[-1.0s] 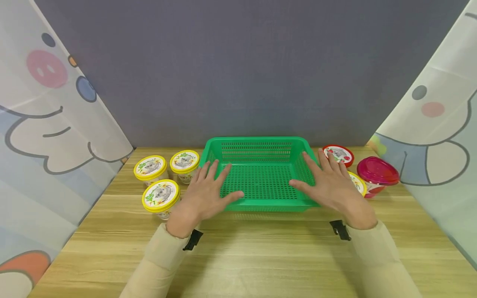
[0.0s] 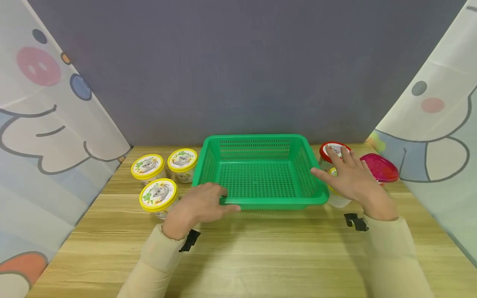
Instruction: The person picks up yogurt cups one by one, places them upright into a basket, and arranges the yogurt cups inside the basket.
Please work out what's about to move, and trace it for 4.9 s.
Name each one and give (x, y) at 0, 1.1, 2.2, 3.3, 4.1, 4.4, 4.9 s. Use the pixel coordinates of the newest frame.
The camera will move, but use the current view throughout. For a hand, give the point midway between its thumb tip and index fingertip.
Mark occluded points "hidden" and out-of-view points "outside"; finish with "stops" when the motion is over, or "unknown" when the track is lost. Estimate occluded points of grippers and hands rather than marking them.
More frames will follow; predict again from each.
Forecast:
yogurt cup with magenta lid: (379, 173) (379, 173) (370, 172) (369, 170) (369, 164) (370, 157) (364, 148)
right hand: (324, 158) (356, 153) (367, 156) (366, 163) (368, 150) (370, 143) (364, 133)

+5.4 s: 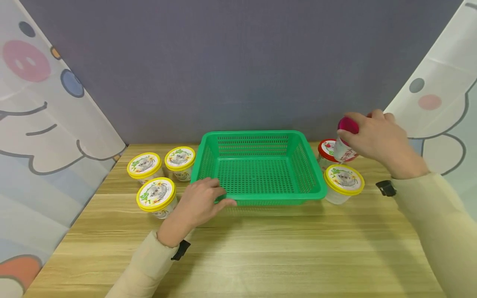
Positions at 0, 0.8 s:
yogurt cup with magenta lid: (349, 139) (319, 129)
right hand: (348, 122) (317, 108)

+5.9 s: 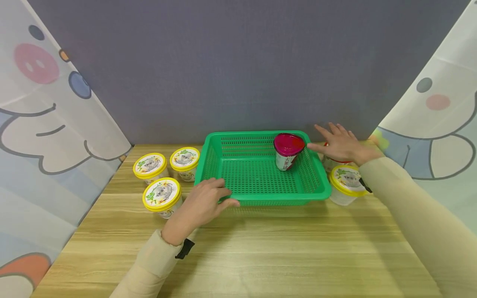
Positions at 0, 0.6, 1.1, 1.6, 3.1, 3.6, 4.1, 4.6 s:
yogurt cup with red-rimmed lid: (333, 158) (333, 158) (333, 158) (337, 155) (336, 148) (334, 146) (333, 144) (332, 143)
right hand: (315, 134) (327, 137) (330, 144) (332, 148) (332, 137) (331, 133) (328, 131) (328, 129)

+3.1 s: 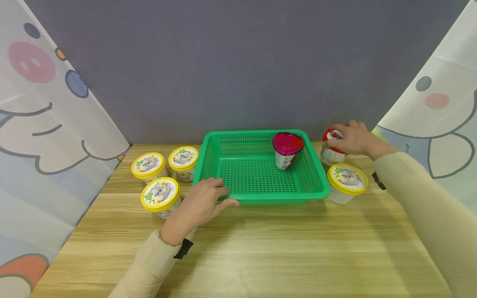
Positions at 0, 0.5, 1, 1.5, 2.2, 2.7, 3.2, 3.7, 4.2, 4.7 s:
yogurt cup with red-rimmed lid: (335, 147) (334, 145) (332, 143) (331, 142) (322, 144) (312, 148) (303, 153) (297, 162) (293, 169) (292, 175)
right hand: (331, 136) (330, 133) (327, 130) (327, 128) (316, 131) (305, 138) (295, 144) (289, 154) (285, 162) (283, 169)

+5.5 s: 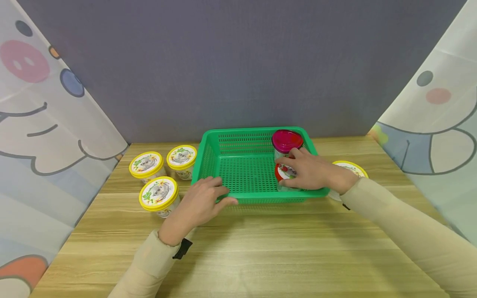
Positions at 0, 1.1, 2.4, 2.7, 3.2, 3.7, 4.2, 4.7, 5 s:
right hand: (279, 174) (279, 171) (313, 168) (323, 167) (335, 166) (335, 170) stops

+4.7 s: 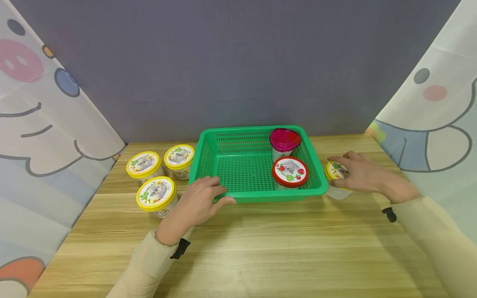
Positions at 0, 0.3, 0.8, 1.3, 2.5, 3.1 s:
yogurt cup with yellow-rimmed lid: (341, 180) (341, 177) (340, 172) (340, 163) (338, 149) (333, 143)
right hand: (333, 173) (333, 170) (332, 165) (333, 156) (329, 140) (323, 133)

